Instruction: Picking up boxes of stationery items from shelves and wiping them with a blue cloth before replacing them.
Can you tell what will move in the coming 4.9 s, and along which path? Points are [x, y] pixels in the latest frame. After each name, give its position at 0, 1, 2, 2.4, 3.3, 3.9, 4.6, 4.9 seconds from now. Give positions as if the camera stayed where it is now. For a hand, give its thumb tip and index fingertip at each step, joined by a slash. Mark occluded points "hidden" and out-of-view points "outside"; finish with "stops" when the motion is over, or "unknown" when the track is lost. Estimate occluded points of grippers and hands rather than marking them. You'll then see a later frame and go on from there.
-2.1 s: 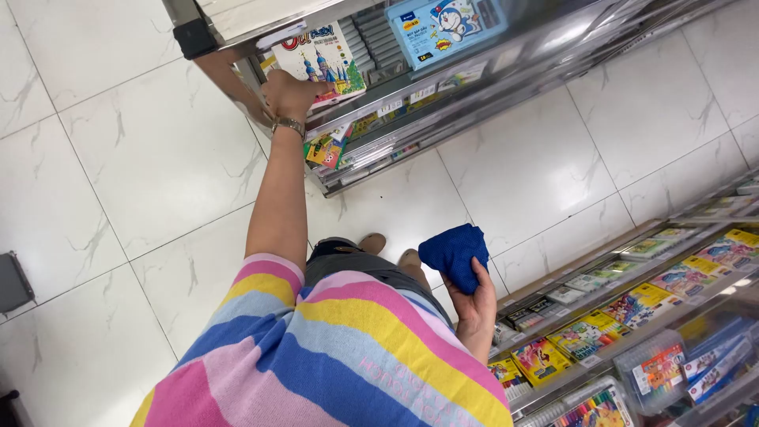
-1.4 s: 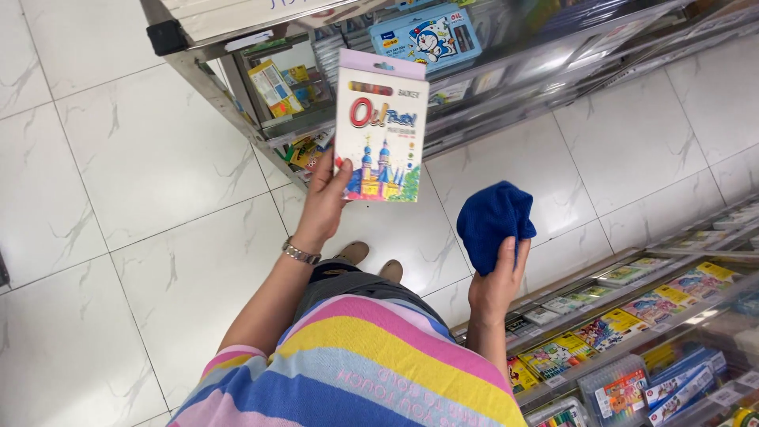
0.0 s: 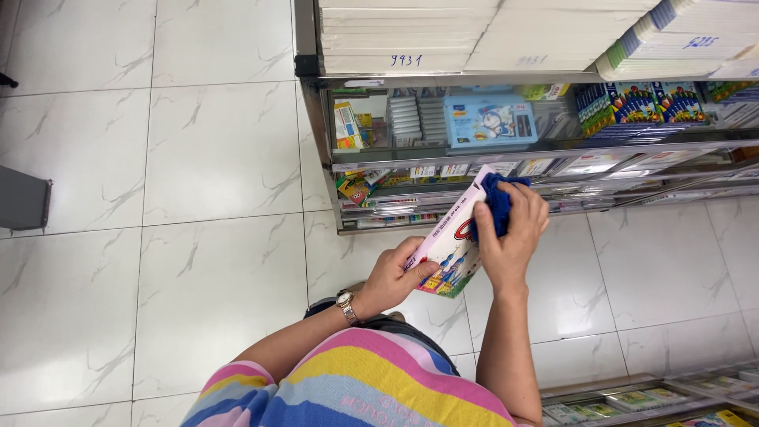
blue cloth: [496, 204] [527, 262] [441, 225] [489, 301] [480, 304] [468, 313] [496, 324] [527, 256]
white oil pastel box with castle picture: [452, 237] [477, 238] [480, 259] [476, 257] [371, 119] stops
light blue Doraemon oil pastel box: [491, 121] [491, 121] [491, 121] [491, 121] [491, 121] [493, 119] [486, 154] [519, 221]
left hand: [436, 266]/[433, 250] [430, 244]/[436, 238] [438, 257]/[439, 256] [436, 251]/[436, 245] [358, 120]/[344, 111] [462, 131]/[436, 115] [449, 169]/[451, 157] [462, 246]/[471, 230]
right hand: [477, 206]/[499, 185] [529, 253]/[516, 228] [498, 271]/[478, 254] [496, 272]/[473, 259] [505, 303]/[490, 288] [495, 317]/[481, 300] [525, 334]/[516, 317] [513, 264]/[547, 250]

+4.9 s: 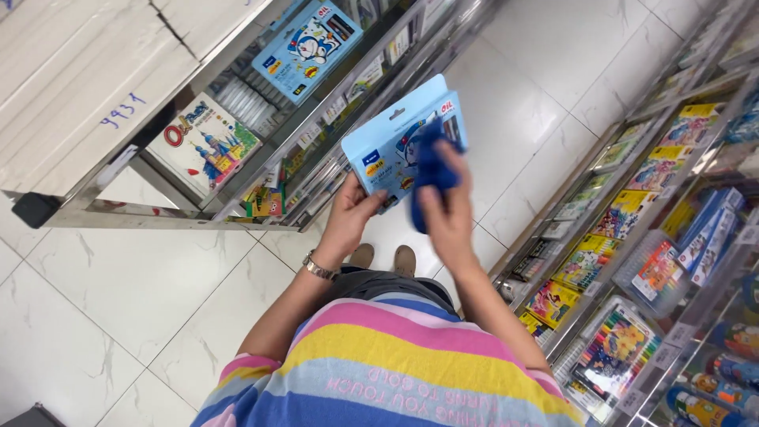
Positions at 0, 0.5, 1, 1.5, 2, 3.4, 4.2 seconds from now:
blue cloth: [432, 172] [467, 143] [504, 140] [558, 184] [530, 147] [553, 127] [545, 109]
light blue Doraemon oil pastel box: [403, 142] [435, 165] [464, 162] [525, 157] [564, 201] [314, 34] [320, 34]
left hand: [382, 194]/[379, 172] [415, 228]/[412, 203] [440, 224]/[434, 189] [490, 207]/[484, 182] [499, 218]/[500, 202] [292, 74]/[267, 64] outside
right hand: [425, 190]/[444, 151] [446, 174]/[455, 146] [472, 169]/[492, 132] [585, 168]/[558, 142] [564, 187]/[536, 172] [572, 114]/[550, 113] [564, 92]/[545, 97]

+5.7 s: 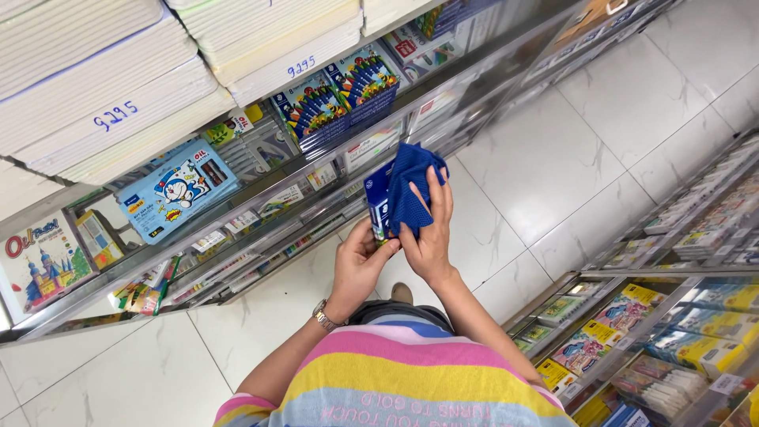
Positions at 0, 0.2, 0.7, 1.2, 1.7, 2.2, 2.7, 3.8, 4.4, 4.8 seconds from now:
blue cloth: [413, 185] [421, 206] [466, 221] [459, 246] [442, 246] [448, 258] [450, 259] [464, 264] [469, 187] [418, 216]
blue box of 8 jumbo crayons: [389, 198] [387, 179] [418, 204] [421, 217] [326, 163] [306, 102] stops
blue box of 8 jumbo crayons: [362, 76] [362, 76] [362, 76] [362, 76] [362, 76] [362, 76] [362, 76] [390, 105] [441, 195] [467, 214]
left hand: [396, 243]/[390, 219] [390, 232]/[381, 205] [404, 240]/[402, 219] [400, 245]/[399, 222] [317, 182]/[312, 170] [290, 109]/[286, 120] [303, 110]/[280, 104] [393, 142]/[390, 126] [434, 237]/[439, 215] [424, 264]/[432, 241]
right hand: [400, 226]/[405, 188] [405, 226]/[427, 191] [481, 206]/[450, 188] [464, 217]/[439, 206] [459, 230]/[439, 228] [466, 244]/[449, 242] [470, 246]/[452, 244] [484, 253]/[466, 249] [460, 207]/[480, 176] [420, 237]/[430, 206]

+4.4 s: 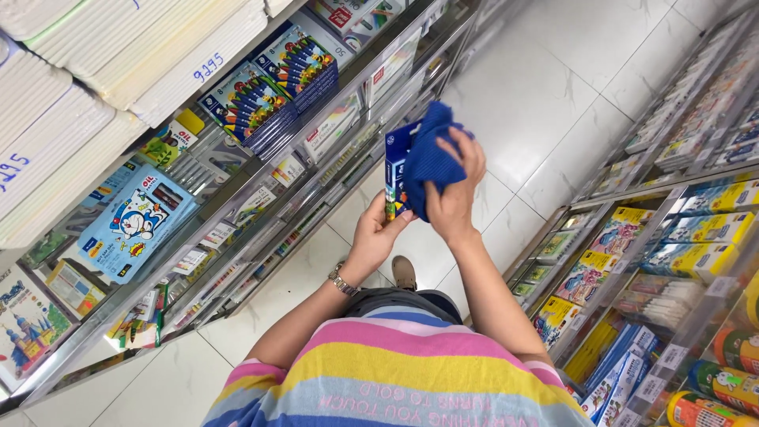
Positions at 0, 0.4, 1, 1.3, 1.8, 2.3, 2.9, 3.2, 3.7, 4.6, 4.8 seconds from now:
blue cloth: [432, 157] [384, 200] [461, 208] [490, 238] [484, 242] [432, 263] [430, 238] [454, 223] [489, 186] [520, 157] [522, 159]
blue box of 8 jumbo crayons: [407, 170] [439, 183] [421, 187] [431, 212] [428, 236] [387, 213] [357, 172] [298, 74] [298, 57] [306, 51] [306, 51]
left hand: [409, 214]/[409, 191] [407, 242]/[410, 217] [403, 230]/[407, 207] [404, 242]/[417, 224] [395, 257]/[407, 243] [361, 240]/[371, 230] [340, 195]/[333, 176] [298, 95]/[263, 77] [296, 76]/[257, 57] [314, 84]/[278, 62] [355, 37]/[318, 18]
right hand: [427, 179]/[439, 143] [392, 220]/[392, 187] [464, 202]/[459, 192] [471, 207]/[471, 187] [487, 211]/[472, 198] [396, 251]/[419, 219] [442, 222]/[431, 215] [465, 208]/[453, 204] [500, 169]/[481, 169] [530, 139]/[508, 144] [531, 142]/[510, 145]

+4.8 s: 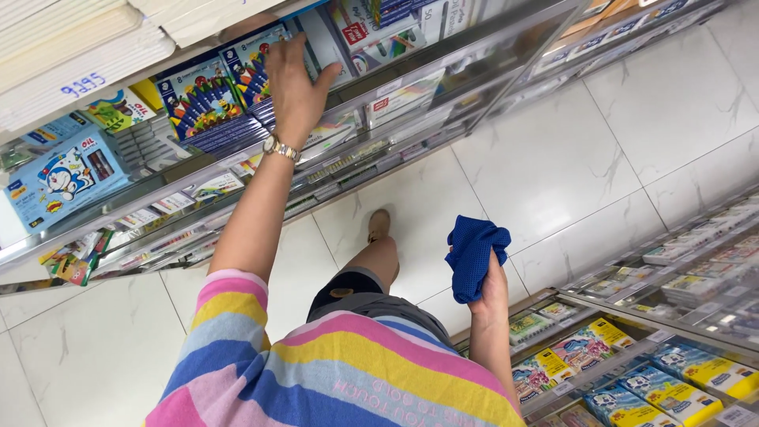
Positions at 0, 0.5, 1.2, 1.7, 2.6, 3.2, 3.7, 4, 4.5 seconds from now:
blue cloth: [474, 255] [526, 236] [559, 95] [538, 51] [548, 87] [587, 96] [591, 99] [591, 100] [593, 116]
small blue box of 16 crayons: hidden hidden [453, 40] [509, 64] [529, 48] hidden hidden hidden hidden
left hand: [334, 70]/[298, 38] outside [447, 59]/[444, 45] [505, 98]/[508, 68] [519, 74]/[514, 57] [312, 20]/[310, 19] [333, 1]/[338, 2] outside/[433, 12] [439, 10]/[442, 8]
right hand: [489, 243]/[471, 234] [545, 226]/[521, 217] [559, 98]/[563, 82] [530, 72]/[550, 31] [549, 79]/[540, 76] [597, 87]/[590, 80] [600, 91]/[595, 84] [599, 90]/[593, 83] [602, 105]/[596, 101]

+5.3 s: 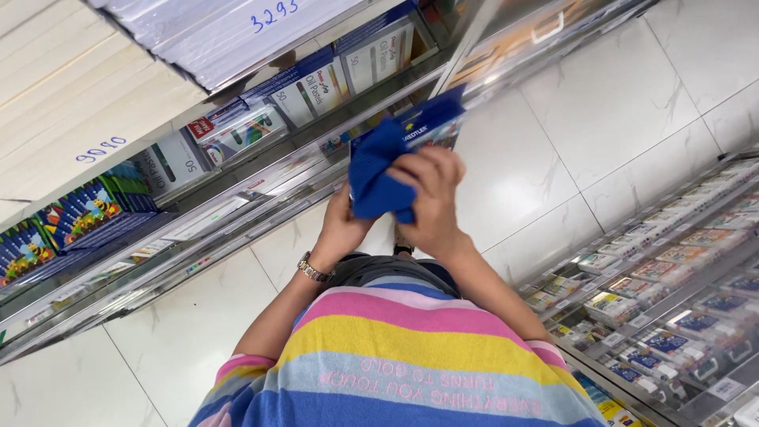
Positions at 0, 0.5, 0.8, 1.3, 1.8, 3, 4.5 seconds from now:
blue cloth: [382, 170] [423, 159] [427, 159] [376, 160] [515, 177] [470, 185] [483, 214]
wide blue box of 12 jumbo crayons: [409, 140] [411, 165] [414, 166] [402, 135] [429, 167] [289, 68] [283, 76]
wide blue box of jumbo crayons: [375, 25] [375, 25] [375, 25] [375, 25] [375, 25] [375, 25] [392, 17]
left hand: [382, 211]/[372, 176] [395, 215]/[393, 186] [397, 223]/[391, 202] [377, 189]/[380, 170] [392, 195]/[400, 184] [272, 70]/[280, 69] [376, 33]/[385, 43]
right hand: [388, 202]/[391, 170] [417, 184]/[432, 155] [417, 176]/[435, 146] [384, 198]/[379, 157] [509, 147]/[490, 138] [479, 173]/[461, 169] [491, 202]/[475, 199]

